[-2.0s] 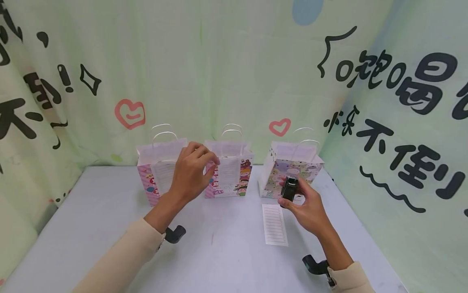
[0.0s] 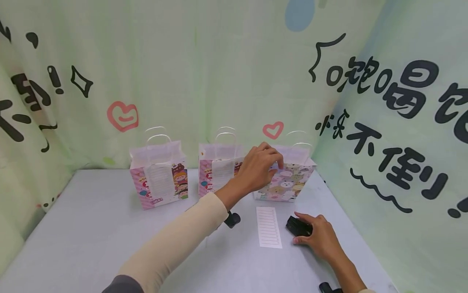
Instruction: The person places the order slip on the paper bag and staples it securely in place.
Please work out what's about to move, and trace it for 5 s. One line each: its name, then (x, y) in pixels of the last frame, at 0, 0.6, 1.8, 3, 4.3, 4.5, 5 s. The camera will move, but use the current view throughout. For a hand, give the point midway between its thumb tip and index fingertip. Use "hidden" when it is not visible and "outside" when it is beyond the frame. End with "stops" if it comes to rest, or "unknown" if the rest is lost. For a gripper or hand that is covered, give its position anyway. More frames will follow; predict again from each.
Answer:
white paper order slip: (268, 227) (268, 227) (269, 230) (272, 211) (282, 187) (281, 187) (282, 180)
right hand: (298, 225) (286, 220) (271, 222) (282, 211) (292, 185) (292, 185) (297, 196)

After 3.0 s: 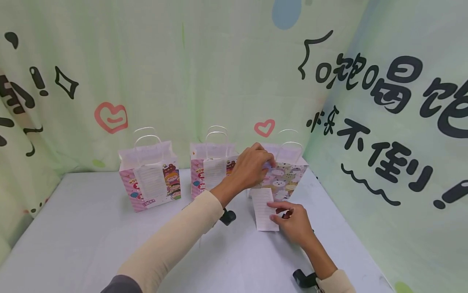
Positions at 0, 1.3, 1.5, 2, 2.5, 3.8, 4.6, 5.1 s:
black stapler: (294, 227) (294, 227) (294, 227) (294, 227) (294, 227) (292, 226) (293, 200) (291, 189)
white paper order slip: (265, 209) (273, 184) (273, 184) (274, 178) stops
right hand: (275, 209) (284, 182) (284, 182) (289, 193) (294, 209) (294, 228) (295, 201) (293, 190)

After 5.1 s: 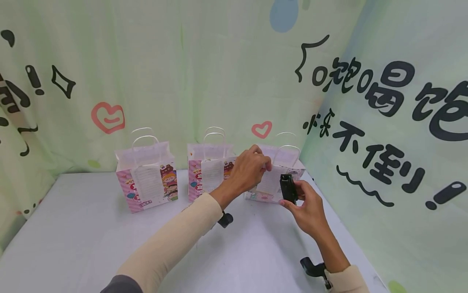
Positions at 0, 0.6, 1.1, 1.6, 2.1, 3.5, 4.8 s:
black stapler: (289, 189) (287, 179) (290, 168) (293, 164) (286, 164) (286, 167) (301, 193)
right hand: (290, 191) (289, 181) (290, 170) (290, 165) (283, 166) (283, 168) (300, 196)

